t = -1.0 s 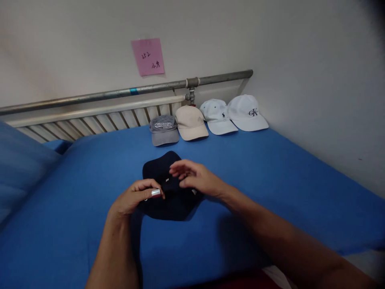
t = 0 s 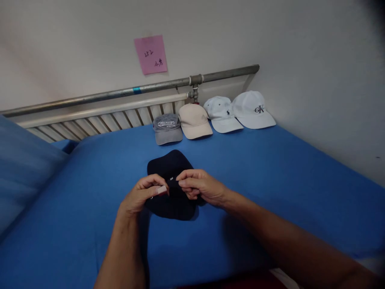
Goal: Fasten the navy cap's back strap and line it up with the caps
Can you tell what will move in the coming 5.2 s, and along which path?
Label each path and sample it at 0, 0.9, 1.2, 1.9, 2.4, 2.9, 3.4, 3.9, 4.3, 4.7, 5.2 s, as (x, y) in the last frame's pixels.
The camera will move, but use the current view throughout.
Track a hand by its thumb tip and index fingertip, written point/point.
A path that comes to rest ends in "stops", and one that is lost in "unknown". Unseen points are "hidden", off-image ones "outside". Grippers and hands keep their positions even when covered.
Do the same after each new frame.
left hand: (165, 187)/(165, 188) (165, 187)/(166, 185) (166, 187)/(167, 185) (170, 186)/(169, 184) (172, 187)/(171, 183) (174, 193)/(171, 190) (175, 195)/(170, 194) (176, 196)/(169, 197) (175, 195)/(169, 197) (178, 190)/(172, 190) (169, 193)/(169, 202)
right hand: (179, 184)/(179, 184) (176, 186)/(178, 186) (177, 188)/(178, 187) (176, 188)/(179, 188) (179, 191)/(177, 184) (184, 191)/(180, 182) (186, 195)/(182, 186) (185, 201)/(181, 192) (184, 200)/(182, 192) (179, 200)/(177, 188) (179, 197)/(175, 193)

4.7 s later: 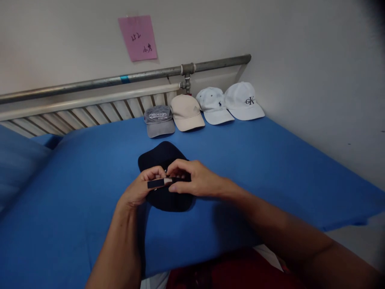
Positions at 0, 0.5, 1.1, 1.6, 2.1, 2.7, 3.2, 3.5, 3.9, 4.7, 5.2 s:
left hand: (169, 180)/(163, 181) (159, 183)/(160, 192) (160, 188)/(153, 198) (164, 191)/(154, 198) (165, 194)/(168, 190) (168, 190)/(170, 190) (165, 173)/(166, 167) (166, 174)/(165, 168) (169, 177)/(167, 172) (166, 175)/(162, 171) (168, 177)/(164, 174)
right hand: (170, 190)/(167, 178) (170, 187)/(166, 183) (175, 187)/(169, 183) (168, 194)/(160, 191) (171, 181)/(170, 176) (170, 184)/(172, 180) (172, 176)/(178, 173) (176, 178)/(180, 179) (179, 180)/(182, 183) (176, 182)/(175, 180) (179, 178)/(180, 182)

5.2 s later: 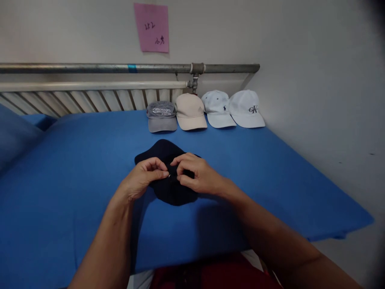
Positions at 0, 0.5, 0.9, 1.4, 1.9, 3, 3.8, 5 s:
left hand: (169, 173)/(164, 170) (170, 177)/(166, 174) (170, 176)/(166, 174) (167, 175)/(162, 172) (167, 172)/(162, 175) (174, 180)/(175, 180) (175, 175)/(171, 180) (173, 170)/(170, 174)
right hand: (180, 175)/(181, 180) (177, 179)/(178, 182) (174, 177)/(175, 181) (185, 176)/(177, 171) (188, 174)/(178, 173) (179, 177)/(178, 177) (179, 171)/(175, 170) (176, 173)/(174, 169)

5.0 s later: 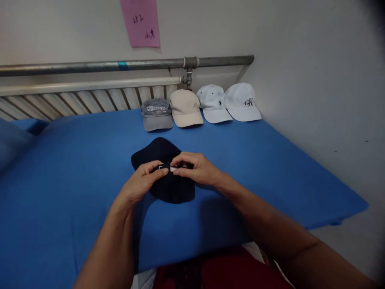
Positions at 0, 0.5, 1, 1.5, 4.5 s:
navy baseball cap: (166, 170) (164, 173) (166, 172) (168, 179) (160, 195)
left hand: (169, 169)/(167, 173) (170, 173)/(168, 177) (160, 174)/(166, 175) (168, 180)/(167, 182) unknown
right hand: (173, 173)/(171, 168) (171, 174)/(176, 176) (176, 171)/(178, 172) (175, 182)/(178, 182) (178, 155)/(178, 157)

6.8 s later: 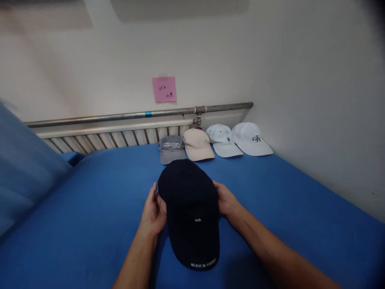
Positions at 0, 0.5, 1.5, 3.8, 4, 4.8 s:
navy baseball cap: (190, 212) (187, 209) (187, 210) (195, 217) (192, 213) (180, 203)
left hand: (159, 185)/(167, 180) (162, 188)/(166, 185) (162, 187)/(171, 184) (172, 200)/(174, 200) (166, 197)/(172, 194) (154, 208)/(152, 196)
right hand: (202, 182)/(203, 183) (201, 183)/(201, 182) (208, 175)/(195, 179) unknown

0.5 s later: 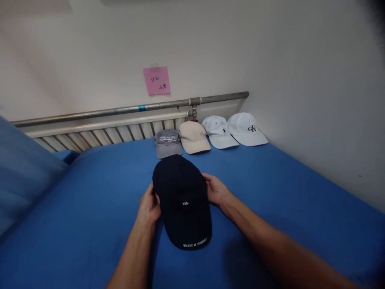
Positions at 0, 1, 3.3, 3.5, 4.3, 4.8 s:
navy baseball cap: (183, 201) (182, 202) (190, 208) (187, 204) (174, 196) (157, 221)
left hand: (158, 182)/(161, 178) (157, 181)/(165, 177) (168, 193)/(169, 193) (162, 191)/(167, 187) (148, 201)/(146, 190) unknown
right hand: (196, 175)/(196, 174) (202, 166)/(189, 171) unknown

